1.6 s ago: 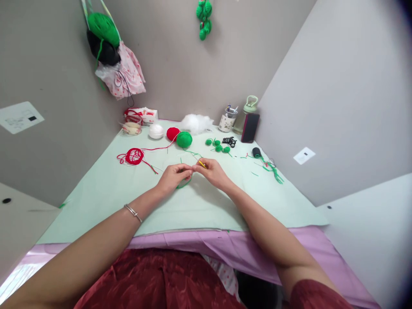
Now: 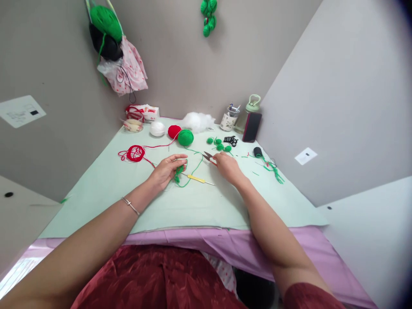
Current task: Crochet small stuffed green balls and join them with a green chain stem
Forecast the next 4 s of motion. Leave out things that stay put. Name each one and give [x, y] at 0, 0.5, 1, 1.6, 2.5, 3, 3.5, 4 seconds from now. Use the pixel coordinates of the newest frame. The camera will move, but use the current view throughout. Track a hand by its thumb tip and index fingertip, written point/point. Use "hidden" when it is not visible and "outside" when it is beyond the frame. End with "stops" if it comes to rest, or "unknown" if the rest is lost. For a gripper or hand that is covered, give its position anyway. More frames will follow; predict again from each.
yellow crochet hook: [198, 179] [198, 179] [198, 179] [198, 179] [198, 179] [198, 179] [197, 174] [201, 165]
orange thread snips: [211, 159] [198, 163] [204, 154] [212, 162] stops
small green crocheted piece: [178, 173] [180, 173] [181, 175] [187, 169] [219, 147] [243, 156] stops
green yarn strand: [188, 180] [187, 181] [188, 182] [187, 182] [177, 178] [180, 180] [181, 178] [184, 179]
left hand: [187, 162]/[187, 157] [187, 161]/[187, 156] [190, 163]/[189, 159] [188, 160]/[188, 158] [189, 161]/[189, 160] [178, 150]/[178, 152] [167, 144]/[172, 147] [167, 139]/[187, 142]
right hand: [215, 159]/[211, 161] [196, 165]/[196, 163] [203, 156]/[202, 158] [189, 169]/[191, 170] [220, 147]/[219, 144] [246, 140]/[245, 136] [203, 177]/[202, 175] [189, 169]/[191, 171]

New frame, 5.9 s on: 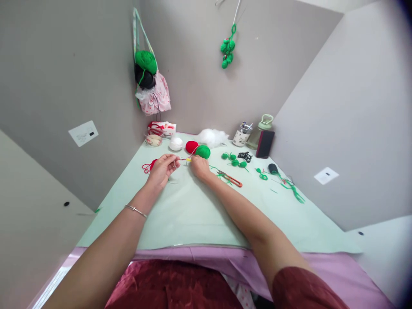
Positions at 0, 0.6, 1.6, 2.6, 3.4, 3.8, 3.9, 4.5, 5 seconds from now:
yellow crochet hook: [189, 160] [224, 166] [228, 162] [176, 174] [211, 167] [214, 166] [221, 163] [265, 155] [209, 173]
loose red yarn: [151, 166] [151, 166] [151, 166] [163, 171] [159, 167] stops
green yarn strand: [211, 167] [219, 178] stops
thin white thread: [177, 177] [180, 174] [183, 174] hidden [189, 184] [192, 188] [190, 184] [190, 183] hidden
left hand: [178, 156]/[174, 157] [179, 159]/[177, 157] [187, 162]/[186, 161] [170, 164]/[170, 159] [189, 178]/[188, 175] [198, 183]/[197, 181] [195, 181]/[193, 181] [193, 169]/[190, 161] [198, 174]/[197, 164]
right hand: [190, 167]/[192, 162] [225, 167]/[224, 167] [216, 166]/[214, 158] [172, 179]/[174, 180] [201, 173]/[201, 170] [204, 170]/[202, 166] [216, 165]/[214, 162] [252, 152]/[248, 155] [199, 175]/[201, 179]

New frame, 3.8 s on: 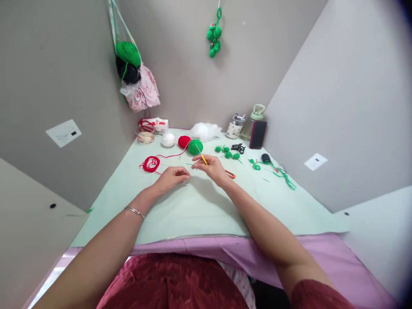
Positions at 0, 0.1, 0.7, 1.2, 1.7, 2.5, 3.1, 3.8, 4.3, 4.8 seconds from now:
yellow crochet hook: [204, 159] [211, 155] [253, 145] [199, 166] [199, 167] [250, 149] [208, 169] [214, 164] [202, 167] [207, 164]
left hand: [189, 177]/[188, 175] [186, 175]/[185, 175] [183, 163]/[180, 156] [188, 168]/[187, 158] [191, 172]/[191, 159] [161, 159]/[160, 146] [187, 161]/[193, 168] [192, 168]/[191, 170] [193, 168]/[192, 168] [194, 171]/[192, 169]
right hand: [195, 164]/[193, 160] [206, 158]/[205, 155] [241, 143]/[238, 146] [189, 169]/[192, 173] [191, 172]/[192, 175] [236, 141]/[232, 149] [194, 170]/[193, 173] [196, 166]/[198, 171] [189, 176]/[193, 177] [191, 167]/[194, 169]

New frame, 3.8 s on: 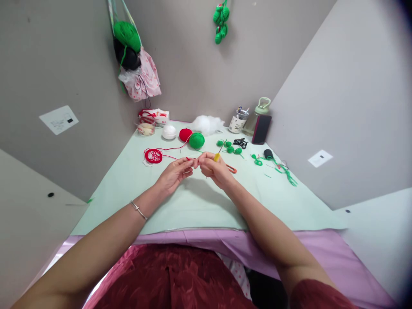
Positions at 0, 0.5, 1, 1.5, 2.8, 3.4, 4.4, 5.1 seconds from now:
yellow crochet hook: [217, 157] [205, 160] [210, 157] [210, 157] [207, 159] stops
right hand: [199, 159]/[201, 164] [191, 169]/[195, 170] [193, 160]/[196, 162] [194, 159]/[196, 162] [192, 161]/[197, 163] [194, 163]/[197, 165] [192, 163]/[193, 165] [195, 164]/[198, 165]

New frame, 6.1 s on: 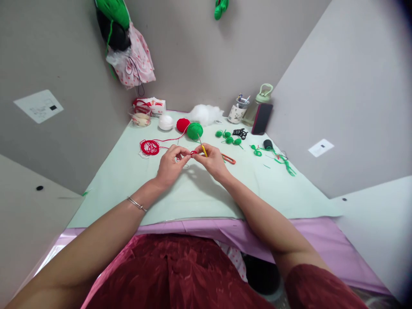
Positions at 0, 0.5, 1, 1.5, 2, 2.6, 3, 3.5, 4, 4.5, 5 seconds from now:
yellow crochet hook: [204, 149] [206, 148] [206, 148] [204, 149] [201, 151] [223, 141] [241, 171] [240, 182] [235, 190] [237, 195] [239, 185]
loose red yarn: [150, 148] [150, 147] [150, 148] [150, 148] [150, 147] [150, 148] [149, 147] [152, 147] [155, 147] [159, 146] [159, 146]
left hand: [191, 156]/[190, 156] [193, 156]/[191, 156] [193, 153]/[190, 155] [190, 152]/[187, 153] [194, 156]/[190, 154] [194, 152]/[190, 153] [204, 177]/[202, 179] [204, 181]/[199, 185] [198, 184]/[195, 185] stops
right hand: [192, 154]/[196, 156] [192, 153]/[195, 151] [193, 150]/[195, 152] [194, 153]/[195, 156] [192, 155]/[194, 158] [226, 128]/[213, 144] [231, 169]/[225, 172] [222, 182]/[220, 181] [219, 191]/[216, 192] [220, 194]/[215, 196] [229, 186]/[224, 184]

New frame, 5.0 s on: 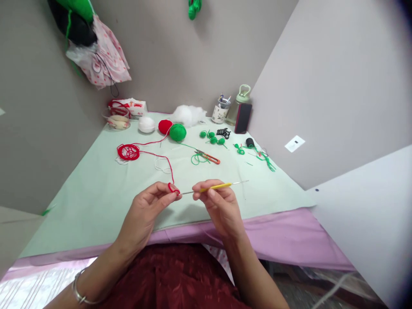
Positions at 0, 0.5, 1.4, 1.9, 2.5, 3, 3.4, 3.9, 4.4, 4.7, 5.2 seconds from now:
yellow crochet hook: [216, 187] [214, 192] [233, 187] [215, 202] [215, 214] [220, 195] [210, 190] [217, 191] [229, 197] [226, 205] [219, 215]
loose red yarn: [128, 152] [125, 152] [122, 153] stops
left hand: [177, 191]/[175, 193] [178, 192]/[175, 196] [170, 186]/[165, 189] [178, 193]/[175, 196] [183, 203]/[179, 208] [183, 203]/[177, 214] [185, 203]/[184, 211] [152, 172]/[173, 185] [187, 189]/[199, 179] [195, 194]/[195, 173] [196, 194]/[197, 175]
right hand: [207, 189]/[202, 188] [198, 195]/[193, 193] [228, 183]/[214, 183] [210, 202]/[196, 195] [194, 209]/[182, 204] [207, 198]/[195, 198] [198, 196]/[194, 196] [202, 193]/[196, 193] [210, 194]/[205, 194] [204, 197]/[198, 196] [199, 199]/[192, 191]

